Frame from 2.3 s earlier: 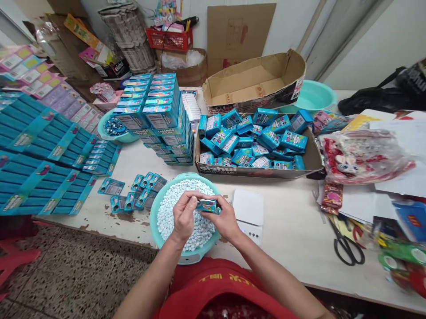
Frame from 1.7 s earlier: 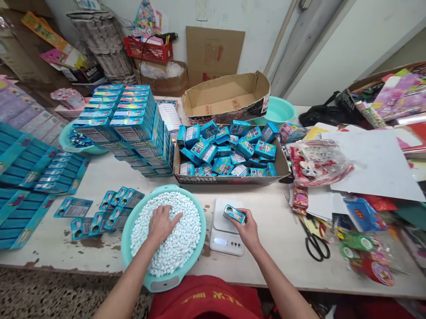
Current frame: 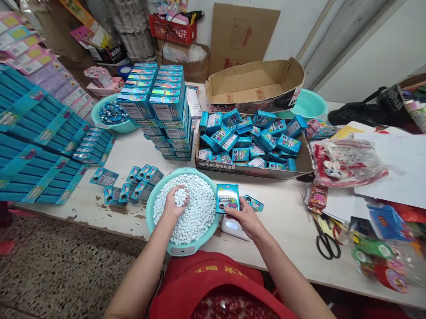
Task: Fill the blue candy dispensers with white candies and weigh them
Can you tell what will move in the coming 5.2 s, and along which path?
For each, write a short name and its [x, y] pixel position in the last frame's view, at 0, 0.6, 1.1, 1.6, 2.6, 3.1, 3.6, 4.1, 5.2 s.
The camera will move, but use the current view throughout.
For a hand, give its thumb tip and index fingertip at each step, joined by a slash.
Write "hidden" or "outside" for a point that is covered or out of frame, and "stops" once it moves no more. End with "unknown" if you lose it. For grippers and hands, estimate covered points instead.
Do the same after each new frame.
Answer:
blue candy dispenser: [228, 198] [222, 196] [213, 201] [211, 206] [218, 204] [200, 203] [201, 201] [200, 200] [209, 199]
right hand: [226, 206]/[229, 198] [224, 197]/[228, 189] [218, 194]/[221, 182] [223, 217]/[212, 197] [211, 205]/[216, 195] [194, 208]/[196, 197] [195, 206]/[199, 195] [195, 206]/[199, 194] [204, 202]/[209, 192]

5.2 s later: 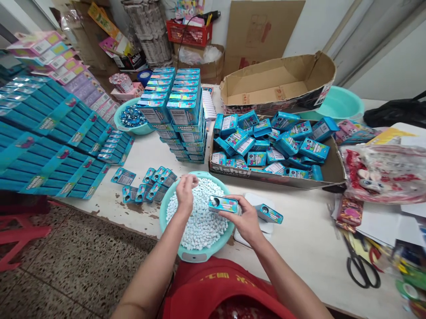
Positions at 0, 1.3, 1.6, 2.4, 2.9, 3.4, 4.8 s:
blue candy dispenser: [269, 214] [269, 214] [269, 214] [269, 214] [269, 214] [269, 214] [148, 153]
blue candy dispenser: [224, 206] [213, 210] [216, 207] [215, 210] [217, 210] [231, 220] [265, 216]
left hand: [195, 178]/[197, 179] [196, 185]/[196, 191] [199, 181]/[199, 185] [200, 183]/[202, 188] [209, 193]/[211, 195] [210, 199]/[210, 196] [152, 153]/[144, 150]
right hand: [218, 209]/[223, 198] [209, 216]/[213, 204] [211, 214]/[215, 203] [212, 215]/[215, 204] [214, 216]/[217, 205] [229, 231]/[234, 216] [266, 220]/[274, 210]

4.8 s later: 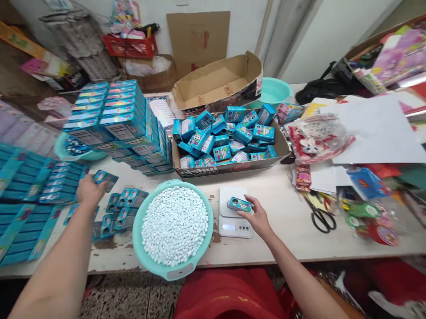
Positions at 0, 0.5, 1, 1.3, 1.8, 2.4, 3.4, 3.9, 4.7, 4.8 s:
blue candy dispenser: [105, 180] [123, 185] [115, 187] stops
blue candy dispenser: [240, 205] [239, 204] [240, 205] [239, 205] [133, 224] [116, 239] stops
blue candy dispenser: hidden hidden hidden hidden hidden hidden [240, 131] [256, 168] [296, 232] [297, 232]
left hand: [108, 179]/[99, 178] [130, 178]/[124, 175] [198, 202]/[197, 198] [193, 205]/[192, 197] [133, 231]/[124, 220] [120, 233]/[106, 232] [159, 200]/[158, 202] [199, 197]/[196, 192] [203, 206]/[201, 206] [200, 204]/[199, 205]
right hand: [238, 209]/[244, 197] [264, 212]/[264, 209] [244, 212]/[248, 199] [240, 209]/[244, 201] [211, 214]/[215, 204] [220, 212]/[217, 204] [238, 129]/[241, 128] [257, 168]/[254, 167] [293, 229]/[302, 225] [291, 230]/[301, 226]

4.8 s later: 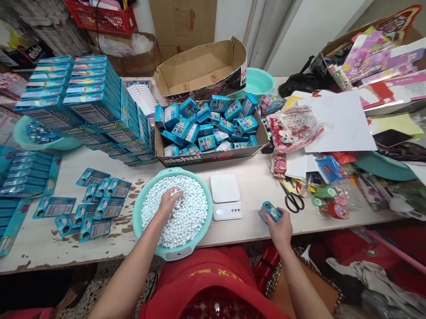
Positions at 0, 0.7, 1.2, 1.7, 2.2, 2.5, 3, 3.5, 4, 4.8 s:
blue candy dispenser: [270, 213] [191, 209] [188, 209] [189, 206] [191, 207] [189, 206] [186, 205] [195, 207] [200, 206] [183, 212]
left hand: [183, 192]/[181, 193] [163, 186]/[166, 190] [169, 184]/[171, 187] [170, 183]/[174, 187] [168, 182]/[174, 194] [170, 183]/[176, 191] [169, 183]/[174, 198] [184, 190]/[184, 186] [178, 188]/[177, 195] [163, 184]/[165, 193]
right hand: [265, 211]/[274, 208] [185, 215]/[191, 203] [181, 214]/[187, 202] [182, 211]/[187, 200] [182, 212]/[187, 200] [182, 209]/[187, 199] [178, 209]/[185, 198] [188, 215]/[195, 199] [195, 210]/[202, 199] [175, 216]/[182, 205]

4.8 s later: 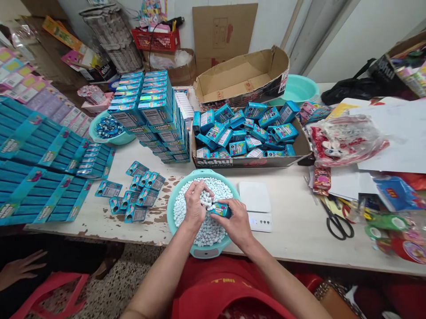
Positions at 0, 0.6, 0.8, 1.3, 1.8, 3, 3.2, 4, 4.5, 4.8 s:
blue candy dispenser: [219, 210] [223, 208] [224, 209] [224, 209] [254, 206] hidden hidden [259, 196] stops
blue candy dispenser: hidden hidden hidden hidden hidden [259, 184] [277, 195] [266, 224] [250, 227] [284, 265]
left hand: [204, 180]/[205, 189] [208, 179]/[208, 188] [210, 181]/[212, 193] [213, 181]/[218, 195] [214, 185]/[211, 194] [254, 188]/[250, 176] [219, 183]/[216, 175] [214, 190]/[210, 192] [205, 188]/[204, 191] [205, 188]/[204, 189]
right hand: [211, 212]/[218, 203] [215, 214]/[222, 203] [216, 213]/[222, 203] [217, 212]/[222, 202] [253, 211]/[257, 200] [272, 189]/[274, 177] [285, 200]/[288, 189] [271, 218]/[272, 211] [253, 217]/[250, 218] [284, 255]/[283, 259]

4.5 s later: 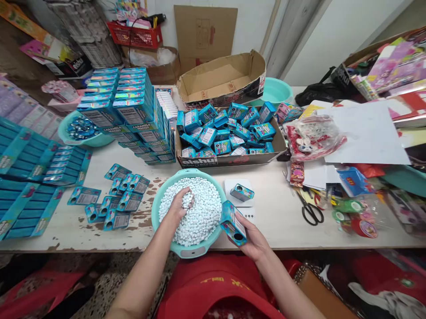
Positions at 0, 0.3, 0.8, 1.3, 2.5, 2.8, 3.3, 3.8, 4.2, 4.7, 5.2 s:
blue candy dispenser: [233, 222] [265, 255] [276, 223] [282, 223] [202, 206] [200, 204] [202, 204] [215, 208] [221, 206] [201, 210] [199, 207]
left hand: [189, 188]/[189, 191] [190, 188]/[189, 190] [190, 186]/[189, 189] [185, 185]/[185, 188] [190, 179]/[191, 186] [190, 179]/[191, 186] [191, 179]/[195, 182] [200, 185]/[200, 185] [204, 195]/[198, 198] [183, 184]/[184, 189] [182, 178]/[185, 187]
right hand: [236, 213]/[233, 214] [266, 246]/[265, 250] [279, 220]/[278, 217] [278, 221]/[287, 218] [199, 207]/[199, 199] [198, 206]/[198, 199] [198, 206]/[199, 200] [209, 211]/[213, 202] [215, 208]/[219, 201] [200, 212]/[200, 204] [197, 208]/[196, 200]

